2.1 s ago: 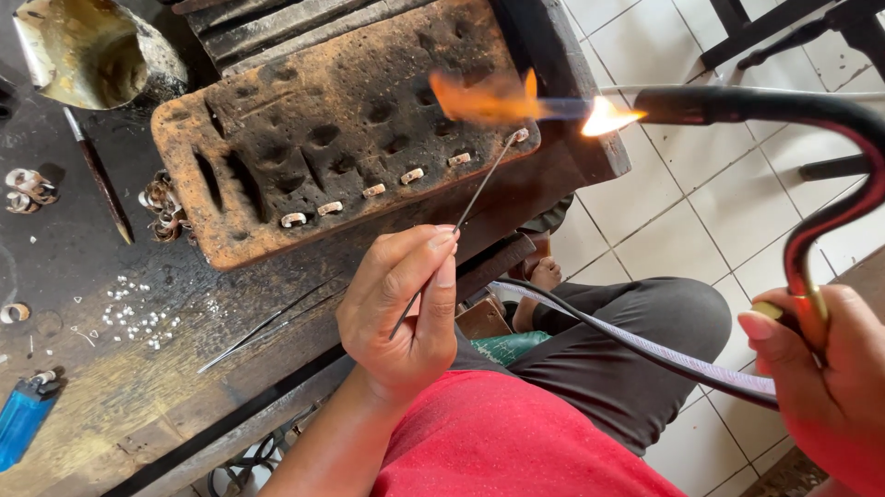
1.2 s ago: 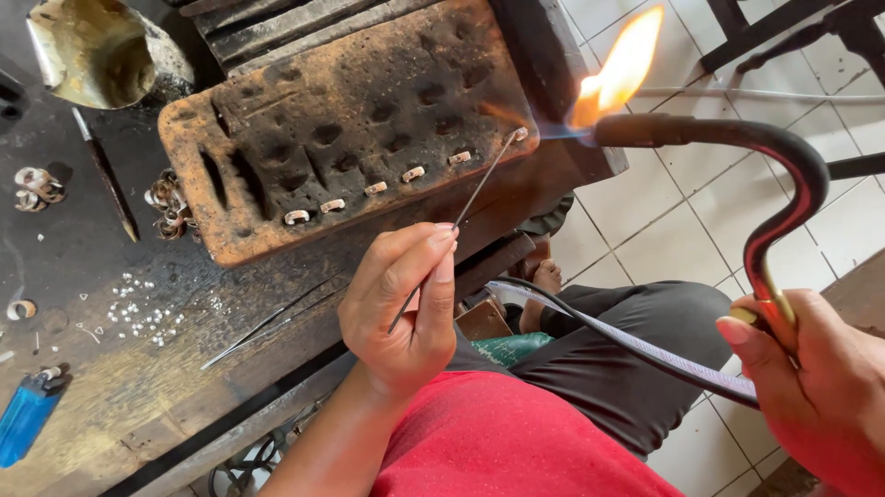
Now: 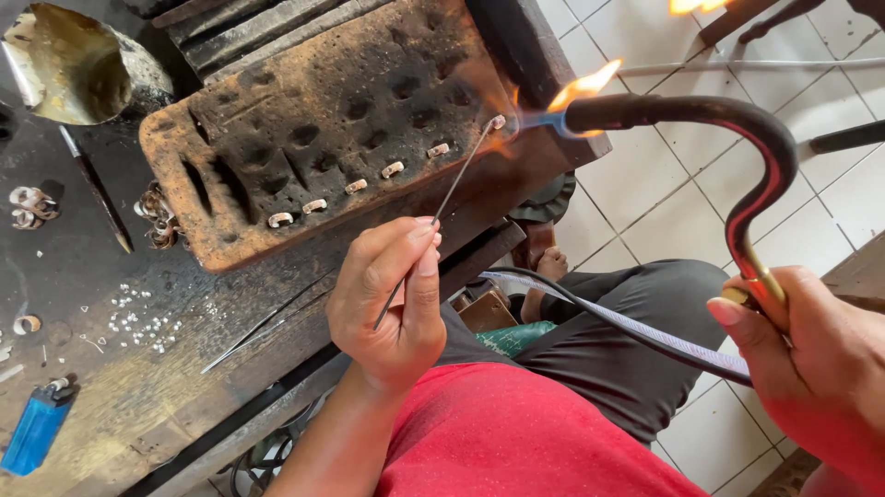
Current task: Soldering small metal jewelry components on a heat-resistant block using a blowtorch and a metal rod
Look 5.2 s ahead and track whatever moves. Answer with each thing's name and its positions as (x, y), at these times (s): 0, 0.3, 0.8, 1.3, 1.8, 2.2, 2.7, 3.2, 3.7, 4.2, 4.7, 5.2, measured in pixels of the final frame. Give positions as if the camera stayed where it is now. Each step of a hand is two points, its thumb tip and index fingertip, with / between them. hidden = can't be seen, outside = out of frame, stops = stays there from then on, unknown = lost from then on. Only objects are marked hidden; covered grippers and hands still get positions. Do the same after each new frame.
gas blowtorch with curved neck: (779, 175) (790, 170) (798, 167) (807, 160) (774, 168) (775, 171) (861, 176) (807, 157) (797, 166) (796, 162) (817, 158) (803, 161)
right hand: (730, 302)/(739, 305) (733, 303)/(741, 300) (726, 304)/(734, 299) (726, 302)/(735, 309) (711, 306)/(722, 326) (706, 309)/(713, 325) (749, 298)/(742, 308) (704, 310)/(735, 337) (706, 311)/(739, 338) (704, 309)/(726, 330) (709, 308)/(741, 330) (707, 307)/(738, 331)

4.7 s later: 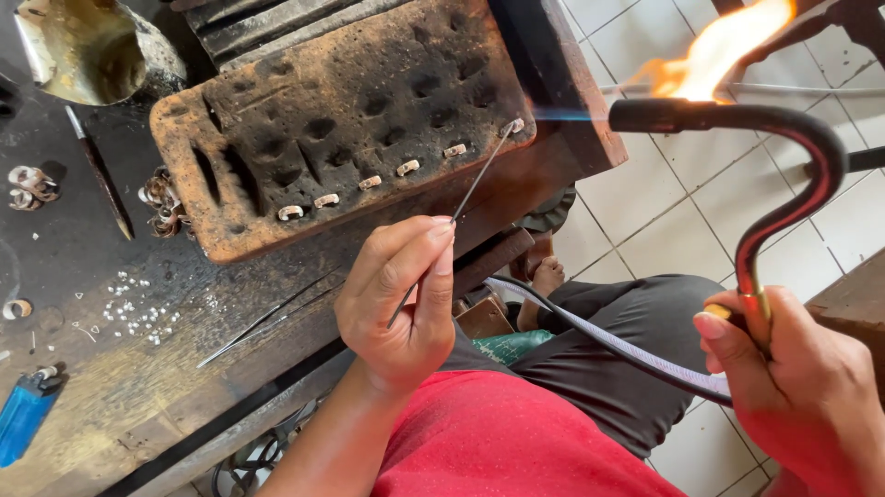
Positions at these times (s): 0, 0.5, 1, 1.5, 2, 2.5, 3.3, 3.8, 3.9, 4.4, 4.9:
gas blowtorch with curved neck: (826, 177) (812, 179) (792, 190) (850, 170) (826, 174) (876, 166) (830, 179) (814, 189) (808, 193) (847, 182) (805, 204)
right hand: (713, 321)/(744, 344) (710, 320)/(740, 345) (701, 328)/(726, 346) (712, 320)/(735, 347) (704, 317)/(742, 347) (712, 323)/(730, 343) (699, 324)/(739, 354) (697, 326)/(727, 349) (692, 325)/(730, 351) (706, 325)/(739, 347) (707, 336)/(725, 343)

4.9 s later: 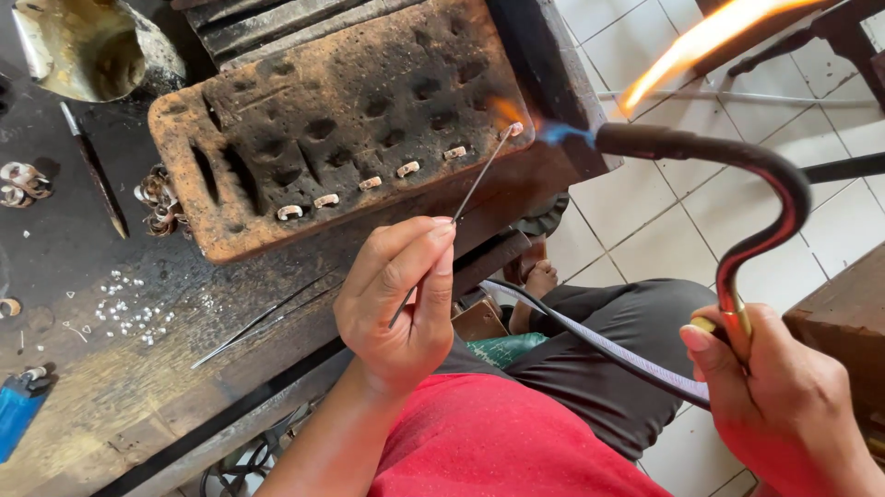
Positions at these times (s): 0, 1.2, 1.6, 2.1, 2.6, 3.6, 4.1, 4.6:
gas blowtorch with curved neck: (794, 210) (764, 210) (764, 208) (771, 204) (788, 203) (737, 169) (700, 184) (766, 142)
thin metal soldering rod: (452, 224) (457, 222) (458, 222) (459, 221) (459, 222) (357, 296) (325, 321) (321, 297)
left hand: (446, 251)/(449, 235) (448, 249)/(452, 232) (451, 249)/(455, 232) (453, 248)/(456, 232) (451, 249)/(458, 231) (346, 330)/(348, 315) (313, 343)/(323, 329) (310, 340)/(311, 315)
right hand: (700, 339)/(717, 346) (688, 336)/(698, 331) (686, 333)/(698, 330) (688, 332)/(706, 338) (690, 330)/(722, 347) (658, 319)/(675, 331) (639, 330)/(648, 339) (659, 306)/(673, 309)

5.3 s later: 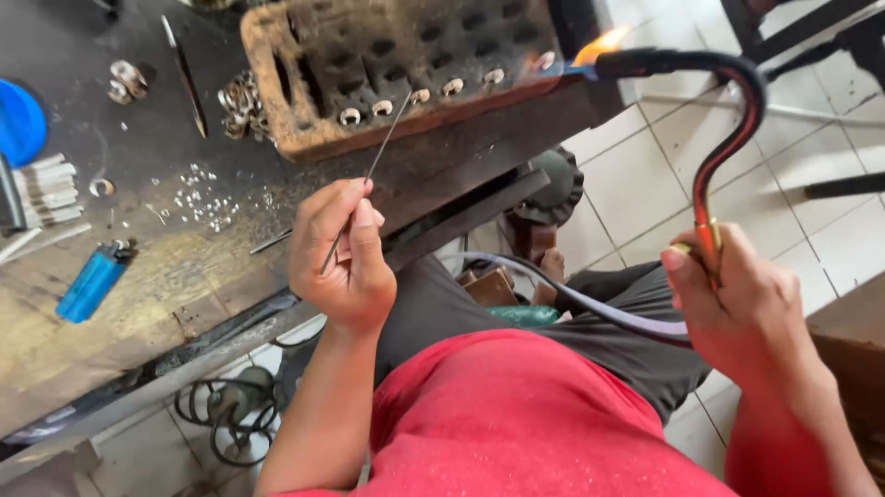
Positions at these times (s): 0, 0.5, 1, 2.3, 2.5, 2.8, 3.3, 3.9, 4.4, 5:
gas blowtorch with curved neck: (752, 110) (705, 107) (705, 144) (709, 149) (708, 150) (709, 150) (708, 148) (715, 141) (725, 124) (687, 132)
thin metal soldering rod: (366, 181) (365, 186) (428, 150) (438, 152) (438, 151) (440, 151) (440, 151) (438, 152) (417, 147) (424, 151)
left hand: (355, 207)/(362, 190) (355, 207)/(360, 192) (424, 179)/(425, 161) (439, 177)/(438, 159) (439, 176)/(438, 159) (440, 177)/(439, 159) (440, 176)/(439, 160) (439, 177)/(436, 159) (409, 174)/(411, 155) (420, 172)/(419, 155)
right hand: (677, 258)/(686, 259) (649, 241)/(670, 242) (643, 251)/(656, 252) (633, 254)/(647, 255) (632, 255)/(646, 253) (631, 254)/(646, 254) (631, 253)/(644, 255) (636, 248)/(645, 249) (665, 248)/(677, 240) (657, 244)/(691, 264)

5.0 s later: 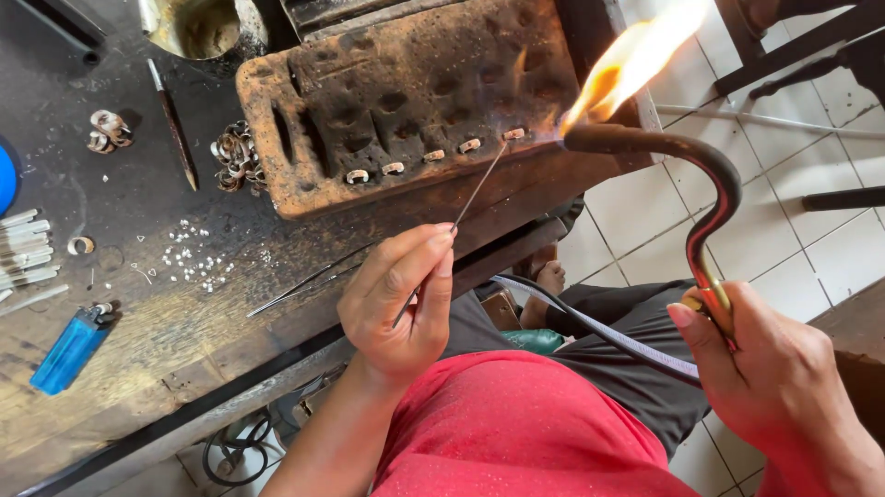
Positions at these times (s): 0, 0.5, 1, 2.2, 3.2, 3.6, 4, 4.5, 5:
gas blowtorch with curved neck: (727, 196) (792, 189) (737, 204) (737, 201) (740, 196) (778, 191) (758, 197) (754, 203) (746, 203)
right hand: (690, 315)/(727, 339) (704, 317)/(718, 320) (682, 320)/(698, 320) (675, 316)/(687, 318) (687, 317)/(703, 314) (705, 317)/(721, 325) (692, 328)/(707, 320) (688, 325)/(696, 318) (685, 325)/(691, 319)

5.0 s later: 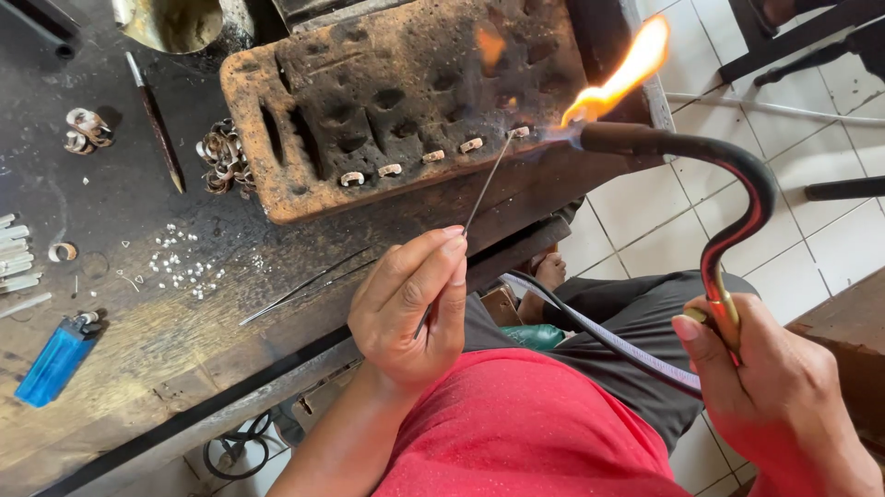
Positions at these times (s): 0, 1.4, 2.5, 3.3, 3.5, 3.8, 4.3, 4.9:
gas blowtorch with curved neck: (761, 203) (768, 199) (774, 202) (745, 205) (784, 198) (751, 201) (750, 203) (725, 201)
right hand: (694, 329)/(700, 322) (692, 325)/(701, 320) (700, 331)/(711, 330) (697, 332)/(716, 337) (704, 331)/(716, 327) (690, 331)/(710, 335) stops

